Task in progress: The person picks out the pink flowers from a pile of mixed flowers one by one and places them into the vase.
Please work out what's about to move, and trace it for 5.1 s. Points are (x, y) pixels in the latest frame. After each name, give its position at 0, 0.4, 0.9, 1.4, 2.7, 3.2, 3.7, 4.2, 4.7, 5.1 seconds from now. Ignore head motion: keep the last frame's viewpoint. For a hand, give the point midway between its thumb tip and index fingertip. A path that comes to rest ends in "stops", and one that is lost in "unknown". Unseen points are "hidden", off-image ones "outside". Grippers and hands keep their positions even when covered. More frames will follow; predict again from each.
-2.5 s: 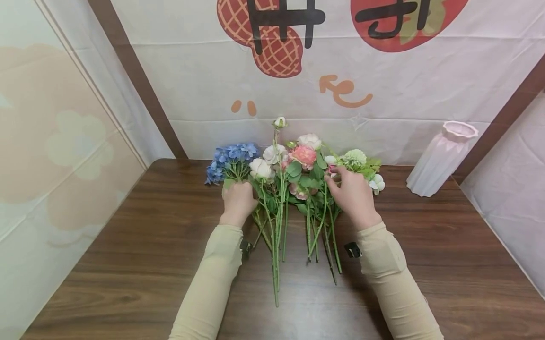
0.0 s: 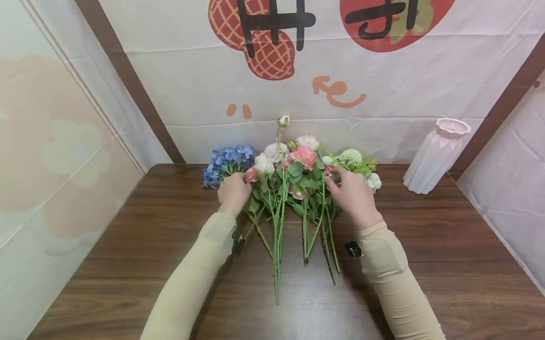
pink peony stem with two blooms and a bud: (259, 186) (259, 184) (260, 181) (259, 177) (258, 156) (255, 142) (266, 132) (293, 136) (304, 138) (307, 136)
left hand: (237, 185) (241, 182) (245, 178) (243, 177) (246, 151) (240, 138) (244, 133) (267, 141) (279, 145) (283, 141)
right hand: (315, 174) (315, 174) (313, 175) (313, 176) (310, 177) (301, 176) (303, 166) (304, 155) stops

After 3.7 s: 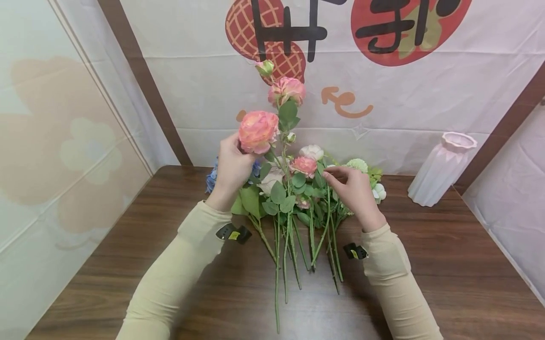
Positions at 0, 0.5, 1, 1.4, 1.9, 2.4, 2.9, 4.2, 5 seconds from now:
pink peony stem with two blooms and a bud: (277, 138) (303, 143) (313, 146) (316, 144) (317, 146) (319, 146) (320, 146) (360, 118) (397, 90)
left hand: (255, 139) (278, 147) (289, 151) (293, 147) (294, 151) (297, 152) (297, 154) (238, 174) (222, 182)
right hand: (311, 173) (312, 162) (312, 163) (311, 165) (310, 169) (313, 168) (319, 166) (351, 139) (381, 112)

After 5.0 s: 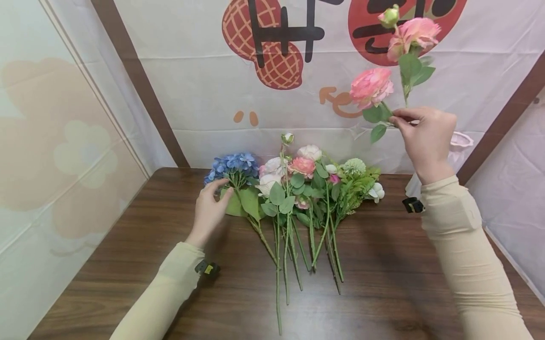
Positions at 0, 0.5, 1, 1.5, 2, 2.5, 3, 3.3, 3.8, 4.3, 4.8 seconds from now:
pink peony stem with two blooms and a bud: (395, 90) (416, 73) (437, 63) (450, 55) (455, 58) (465, 53) (467, 73) (460, 85) (457, 96) (457, 102) (461, 104)
left hand: (220, 184) (210, 186) (205, 192) (195, 193) (185, 196) (180, 197) (177, 198) stops
right hand: (379, 112) (398, 99) (417, 86) (428, 78) (432, 82) (441, 75) (435, 95) (432, 105) (428, 117) (431, 123) (435, 124)

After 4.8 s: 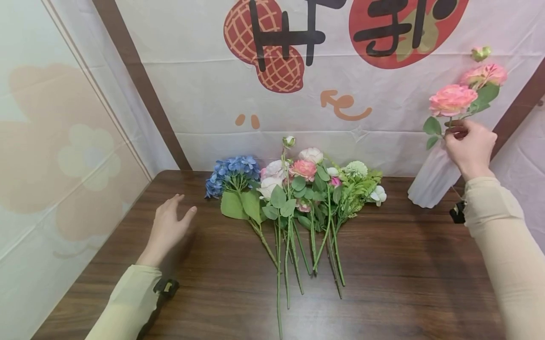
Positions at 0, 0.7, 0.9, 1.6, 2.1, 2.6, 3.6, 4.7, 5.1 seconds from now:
pink peony stem with two blooms and a bud: (462, 107) (466, 110) (467, 112) (476, 118) (475, 120) (470, 122) stops
right hand: (437, 126) (443, 121) (444, 123) (443, 131) (440, 132) (441, 135) (454, 130) (398, 132) (373, 144)

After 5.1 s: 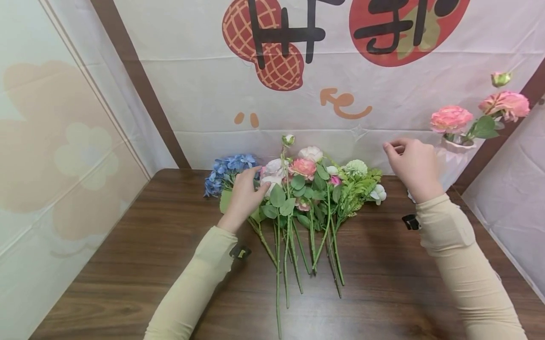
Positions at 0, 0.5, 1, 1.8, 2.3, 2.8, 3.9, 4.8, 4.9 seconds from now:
pink peony stem with two blooms and a bud: (299, 179) (299, 179) (299, 179) (296, 179) (294, 180) (292, 181) (289, 170) (281, 156) (277, 156)
left hand: (255, 174) (274, 176) (285, 180) (281, 186) (278, 185) (276, 188) (278, 185) (272, 167) (269, 166)
right hand: (373, 143) (350, 159) (340, 168) (329, 168) (330, 169) (328, 170) (328, 169) (325, 164) (323, 164)

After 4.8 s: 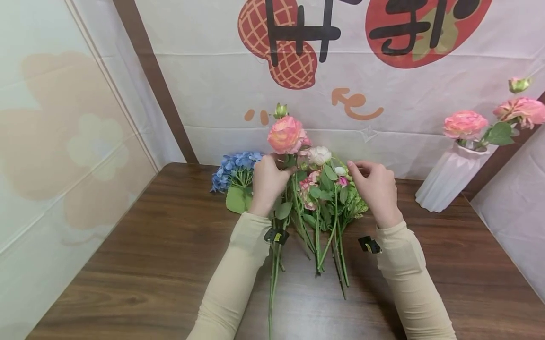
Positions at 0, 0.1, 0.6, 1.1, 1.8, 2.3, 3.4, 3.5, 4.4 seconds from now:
pink peony stem with two blooms and a bud: (291, 155) (288, 154) (276, 148) (272, 144) (288, 147) (298, 151) (306, 153) (307, 152) (346, 127)
left hand: (281, 165) (279, 164) (270, 152) (265, 141) (285, 146) (293, 146) (306, 155) (307, 160) (260, 166)
right hand: (335, 164) (334, 164) (331, 165) (327, 164) (313, 163) (312, 166) (318, 166) (320, 165) (353, 141)

